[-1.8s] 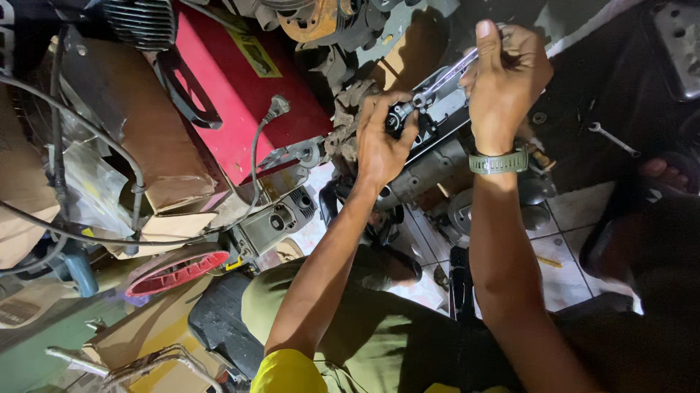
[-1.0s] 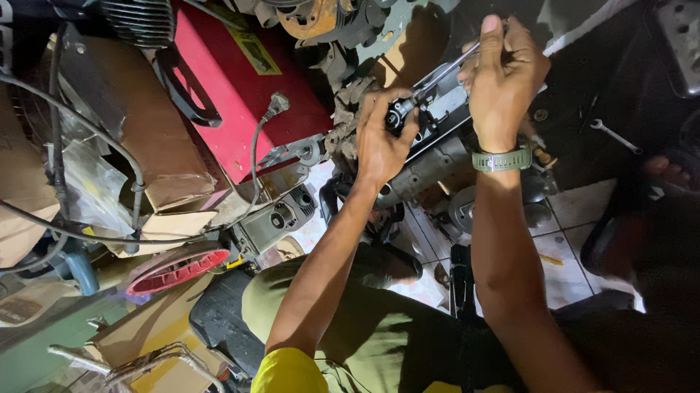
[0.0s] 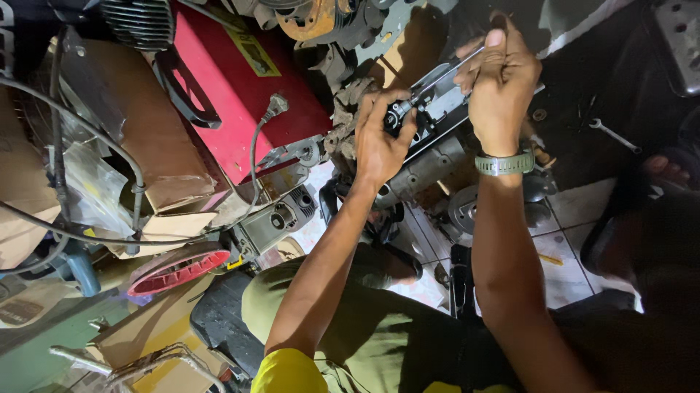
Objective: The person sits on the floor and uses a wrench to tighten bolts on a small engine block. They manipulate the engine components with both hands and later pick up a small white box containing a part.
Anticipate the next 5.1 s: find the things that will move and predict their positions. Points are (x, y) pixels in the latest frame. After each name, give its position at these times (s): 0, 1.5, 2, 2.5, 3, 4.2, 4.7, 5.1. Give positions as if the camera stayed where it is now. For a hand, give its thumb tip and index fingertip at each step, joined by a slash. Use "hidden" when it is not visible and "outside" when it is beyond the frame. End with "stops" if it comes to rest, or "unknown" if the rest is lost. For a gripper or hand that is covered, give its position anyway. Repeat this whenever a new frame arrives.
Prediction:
silver combination wrench: (451, 71) (433, 97) (430, 95) (432, 96) (434, 90) (431, 97) (435, 87) (483, 95)
thin dark hex key: hidden (417, 99) (415, 101) (415, 99) (416, 93) (414, 101) (414, 91) (488, 35)
left hand: (413, 114)/(408, 97) (406, 123)/(400, 105) stops
right hand: (500, 31)/(470, 53) (412, 110)/(417, 89) (418, 109)/(409, 101) (415, 107)/(412, 96) (413, 103)/(417, 91) (419, 112)/(407, 101) (428, 89)/(415, 90) (473, 40)/(478, 34)

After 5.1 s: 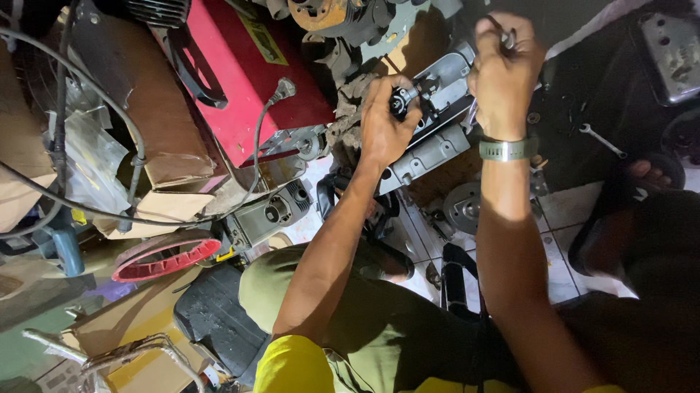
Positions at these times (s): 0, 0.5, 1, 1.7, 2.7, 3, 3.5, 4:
silver combination wrench: (488, 82) (488, 84) (438, 81) stops
thin dark hex key: (495, 24) (507, 41) (423, 75) (424, 78) stops
right hand: (482, 28)/(487, 22) (494, 25)/(485, 37) (425, 89)/(425, 100) (424, 84)/(428, 97) (436, 94)/(420, 83) (428, 97)/(417, 84) (427, 93)/(417, 84) (439, 95)/(420, 79)

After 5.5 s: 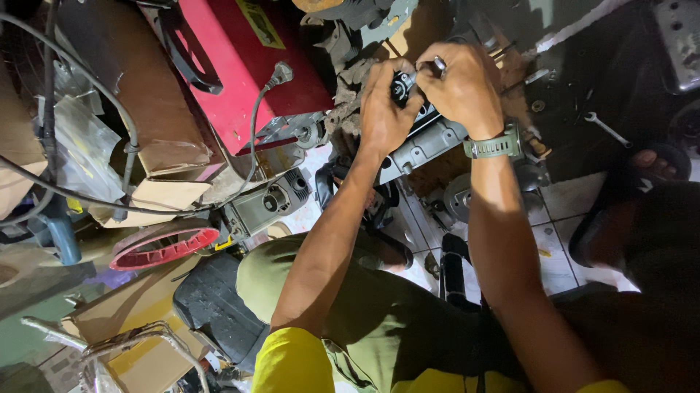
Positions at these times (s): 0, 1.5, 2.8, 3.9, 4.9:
right hand: (423, 70)/(417, 81) (441, 73)/(427, 77) (431, 73)/(429, 74) (437, 77)/(425, 69) (438, 79)/(425, 67)

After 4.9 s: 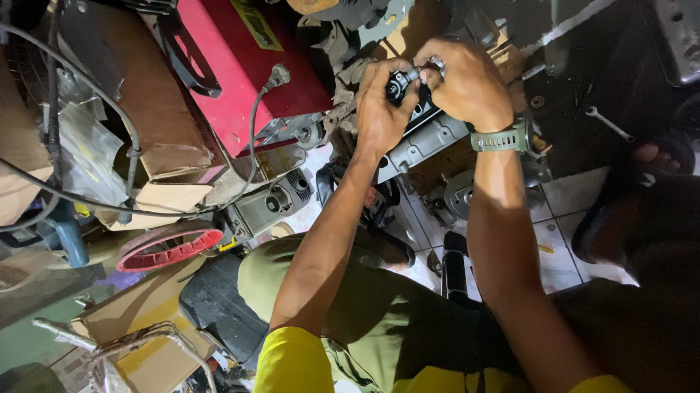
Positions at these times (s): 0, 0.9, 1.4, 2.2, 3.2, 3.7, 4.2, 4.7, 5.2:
silver combination wrench: (439, 64) (441, 62) (442, 63) (452, 58) hidden hidden hidden (497, 163) (486, 161)
left hand: (412, 85)/(409, 71) (414, 82)/(410, 69) (416, 83)/(411, 69) (411, 83)/(404, 56) (378, 82)/(396, 82) (346, 78)/(376, 68) (340, 95)/(343, 75) (357, 164)/(364, 143) (375, 169)/(367, 143)
right hand: (434, 77)/(420, 66) (429, 70)/(419, 73) (426, 72)/(420, 71) (426, 65)/(426, 60) (541, 102)/(568, 97) (567, 94)/(574, 105) (600, 41)/(610, 59) (511, 141)/(521, 124) (503, 138)/(513, 142)

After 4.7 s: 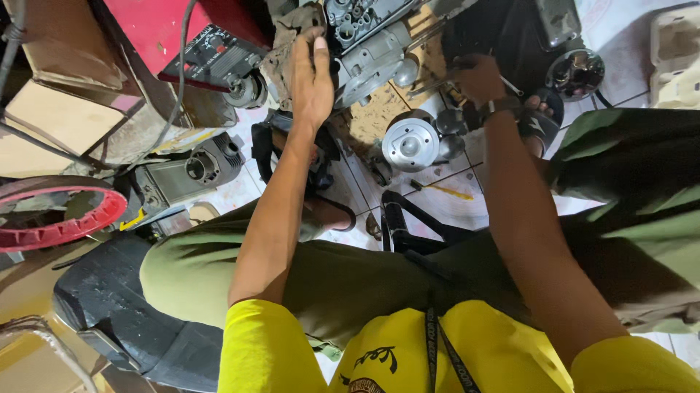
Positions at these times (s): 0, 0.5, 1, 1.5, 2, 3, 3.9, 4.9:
silver combination wrench: (435, 84) (425, 92) (393, 108) stops
left hand: (317, 45)/(323, 31) (336, 51)/(326, 31) (327, 47)/(321, 30) (320, 55)/(326, 38) (319, 52)/(323, 37) (316, 22)/(321, 7) (319, 26)/(325, 8) (323, 21)/(323, 6)
right hand: (443, 75)/(449, 65) (435, 81)/(442, 87) (420, 88)/(419, 88) (406, 133)/(390, 129) (402, 126)/(405, 127) (362, 30)/(359, 21) (351, 30)/(349, 25) (346, 38)/(345, 29)

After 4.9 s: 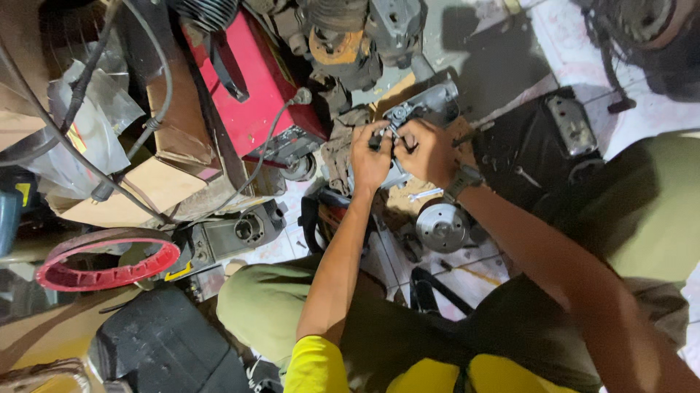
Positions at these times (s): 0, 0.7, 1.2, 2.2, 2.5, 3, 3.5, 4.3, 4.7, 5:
thin dark hex key: hidden hidden hidden hidden hidden hidden (372, 109) (362, 131) (374, 142) hidden
left hand: (383, 132)/(385, 121) (388, 132)/(384, 124) (387, 133)/(385, 124) (385, 134)/(385, 122) (385, 133)/(385, 123) (384, 135)/(385, 125) (370, 136)/(368, 116) (356, 139)/(358, 130) (355, 132)/(374, 141) (362, 129)/(373, 128)
right hand: (400, 143)/(400, 138) (401, 145)/(393, 133) (400, 140)/(389, 134) (409, 123)/(425, 113) (410, 115)/(420, 108) (406, 125)/(403, 107) (390, 129)/(372, 115) (385, 136)/(370, 128) (373, 148)/(374, 136) (389, 144)/(380, 129)

